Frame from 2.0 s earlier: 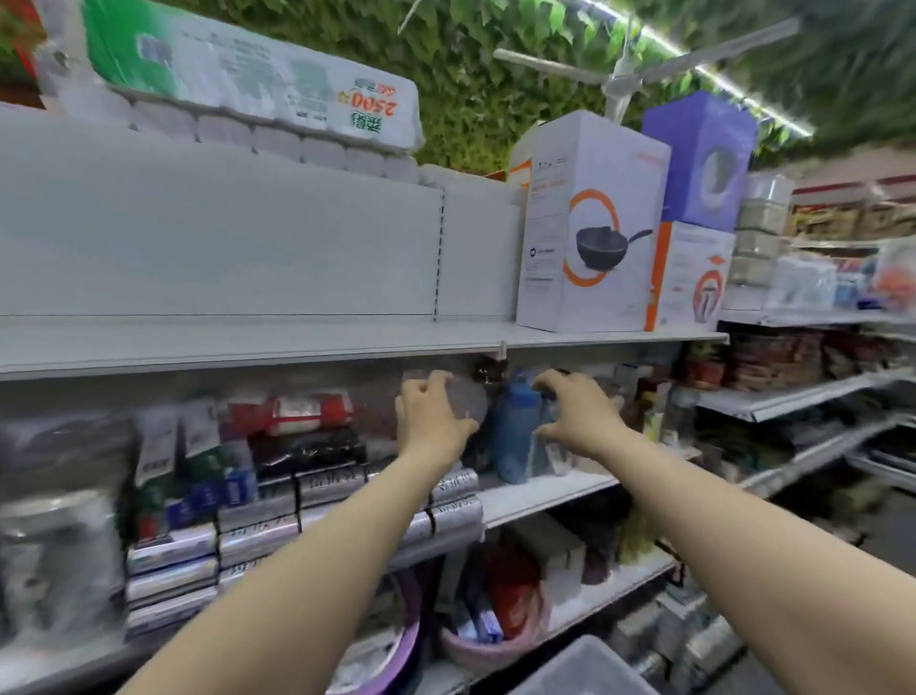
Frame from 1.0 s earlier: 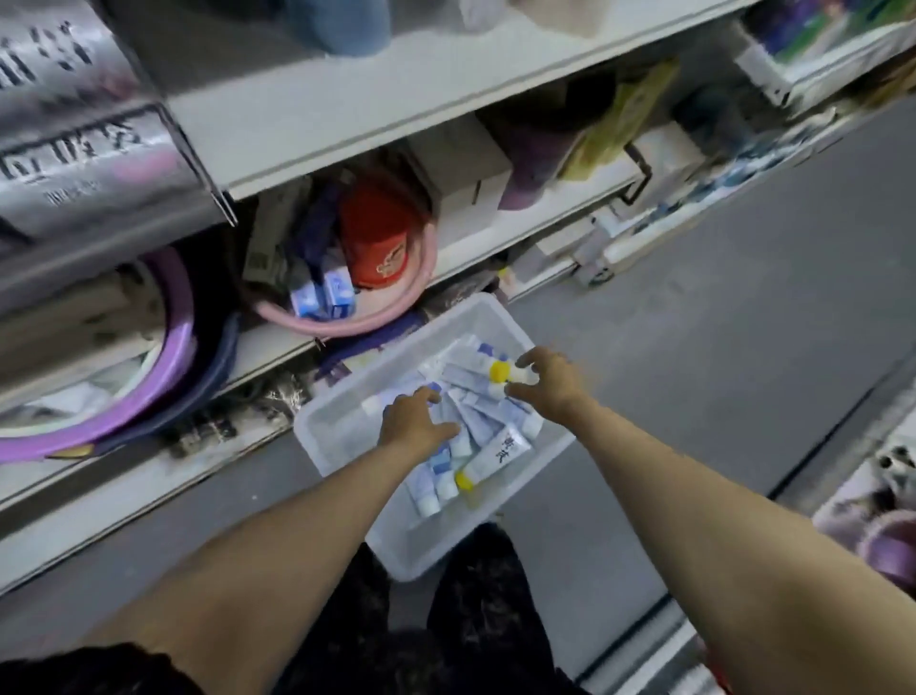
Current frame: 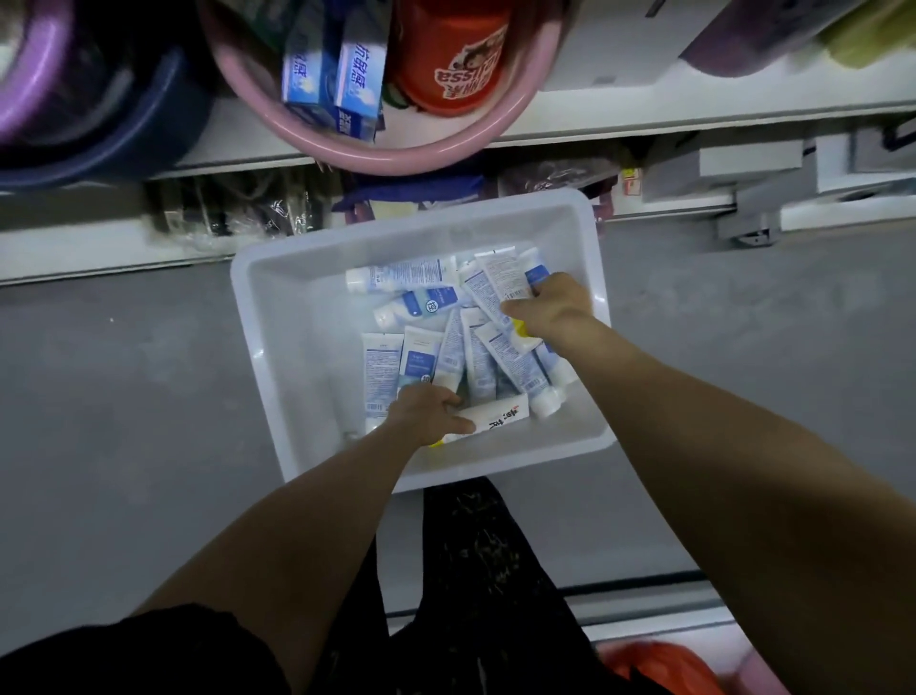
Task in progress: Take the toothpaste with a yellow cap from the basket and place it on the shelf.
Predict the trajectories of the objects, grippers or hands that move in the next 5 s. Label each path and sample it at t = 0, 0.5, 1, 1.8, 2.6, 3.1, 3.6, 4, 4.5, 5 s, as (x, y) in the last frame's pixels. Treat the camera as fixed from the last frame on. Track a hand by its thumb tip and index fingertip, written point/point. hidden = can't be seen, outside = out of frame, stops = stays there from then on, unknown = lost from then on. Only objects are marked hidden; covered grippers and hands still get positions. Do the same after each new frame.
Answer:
white tube with yellow cap: (484, 420) (434, 400) (74, 415) hidden hidden hidden hidden hidden hidden hidden
white tube with yellow cap: (510, 288) (500, 293) (229, 321) hidden hidden hidden hidden hidden hidden hidden
left hand: (475, 429)/(459, 406) (443, 412)/(430, 418) (117, 439)/(131, 435) unknown
right hand: (499, 305)/(523, 308) (492, 327)/(497, 318) (239, 407)/(264, 336) unknown

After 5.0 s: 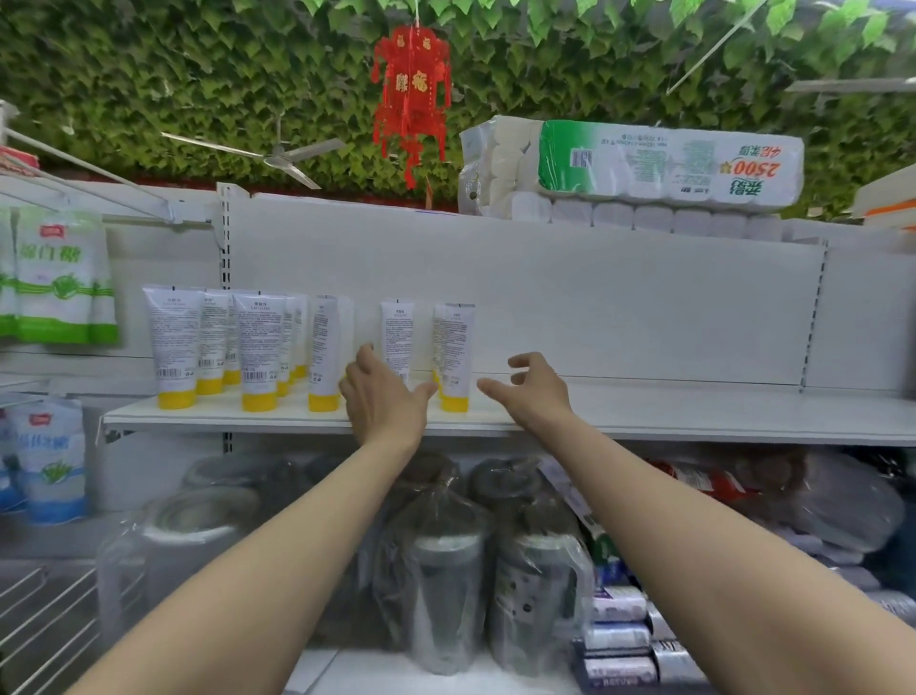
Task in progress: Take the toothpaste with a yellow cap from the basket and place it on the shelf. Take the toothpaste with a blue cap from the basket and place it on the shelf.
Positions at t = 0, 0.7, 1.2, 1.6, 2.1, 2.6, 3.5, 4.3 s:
left hand: (434, 381)/(369, 348) (885, 448)/(829, 390) outside outside outside outside outside outside
right hand: (479, 378)/(511, 362) outside outside outside outside outside outside outside

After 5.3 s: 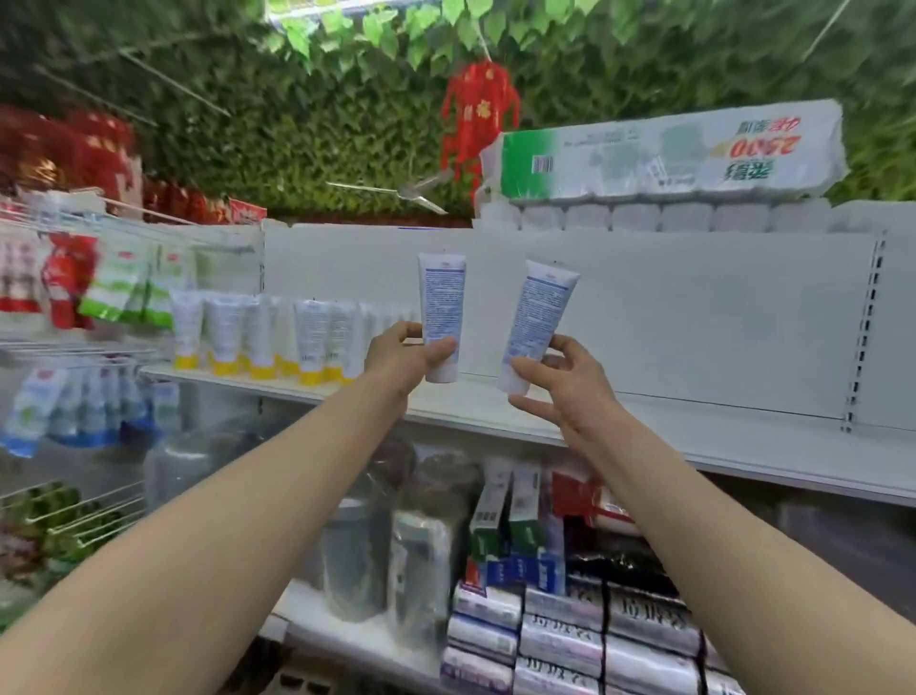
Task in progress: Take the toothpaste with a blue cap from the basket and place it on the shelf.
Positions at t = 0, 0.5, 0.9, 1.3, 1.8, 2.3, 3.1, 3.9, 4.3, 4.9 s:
white and blue toothpaste tube: (442, 315) (442, 314) (460, 317) (450, 328) (447, 337) (450, 336) (449, 336) (448, 335) (448, 334) (433, 336)
white and blue toothpaste tube: (535, 325) (489, 318) (494, 331) (485, 332) (479, 341) (485, 341) (488, 340) (490, 339) (485, 338) (473, 338)
left hand: (453, 338)/(434, 331) (452, 333)/(440, 327) (468, 335)/(455, 332) (456, 347)/(445, 345) (456, 354)/(444, 353) (460, 357)/(446, 353) (461, 362)/(441, 358) (461, 361)/(442, 358) (463, 359)/(434, 355) (534, 363)/(503, 348)
right hand: (513, 362)/(531, 343) (475, 345)/(494, 330) (489, 357)/(506, 343) (479, 356)/(495, 344) (471, 364)/(492, 354) (474, 365)/(496, 365) (482, 373)/(497, 371) (482, 372)/(501, 371) (481, 372)/(498, 372) (551, 377)/(577, 354)

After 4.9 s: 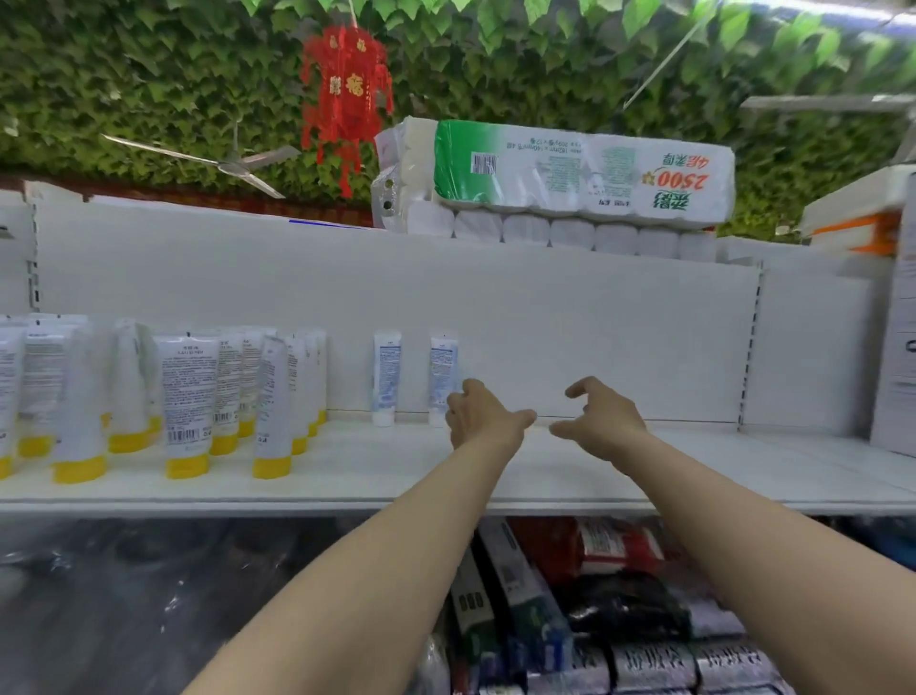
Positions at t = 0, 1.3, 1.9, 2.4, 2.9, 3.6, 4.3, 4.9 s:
left hand: (531, 407)/(479, 387) outside outside outside outside outside outside outside
right hand: (553, 423)/(571, 392) outside outside outside outside outside outside outside

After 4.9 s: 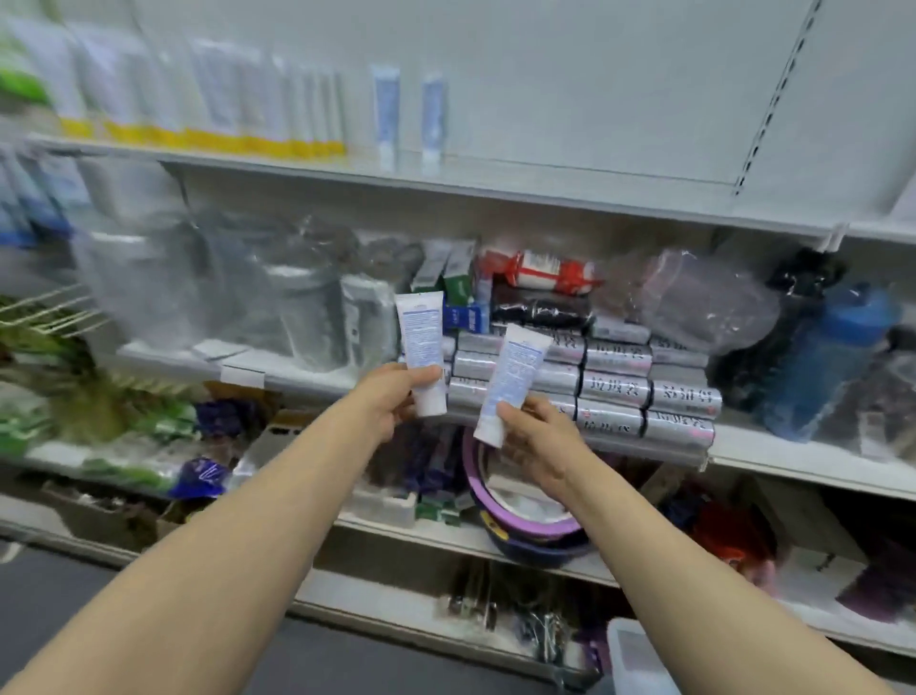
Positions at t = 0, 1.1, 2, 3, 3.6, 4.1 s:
white and blue toothpaste tube: (422, 351) (384, 92) (381, 115) stops
white and blue toothpaste tube: (511, 384) (427, 88) (424, 110) (408, 103) stops
left hand: (442, 372)/(436, 370) (392, 108)/(373, 108) (385, 127)/(366, 129) (387, 133)/(368, 135) (389, 133)/(366, 134) (395, 131)/(359, 132)
right hand: (497, 408)/(500, 399) (416, 119)/(431, 111) (419, 139)/(440, 140) (408, 142)/(429, 142) stops

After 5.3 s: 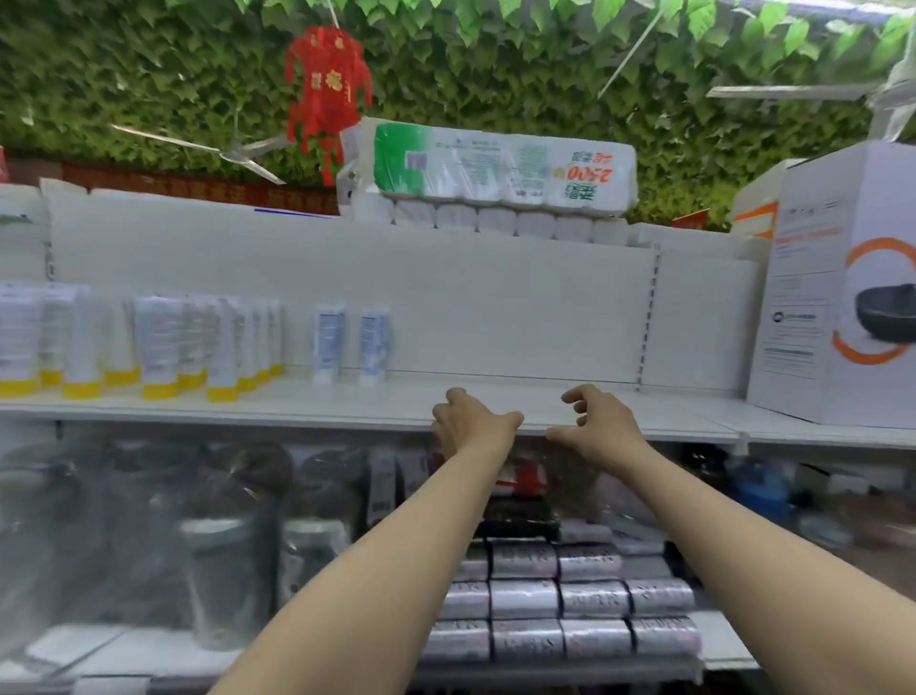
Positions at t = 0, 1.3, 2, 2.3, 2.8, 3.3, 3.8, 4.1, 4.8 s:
white and blue toothpaste tube: hidden outside outside outside outside outside (480, 681) (374, 509) (322, 340)
white and blue toothpaste tube: hidden outside outside outside outside outside (563, 684) (484, 511) (411, 335)
left hand: (518, 409)/(461, 392) outside outside outside outside outside outside/(484, 685) (404, 531)/(375, 517) (329, 358)/(312, 356)
right hand: (544, 432)/(564, 401) outside outside outside outside outside outside/(557, 694) (476, 537)/(479, 509) (395, 347)/(408, 344)

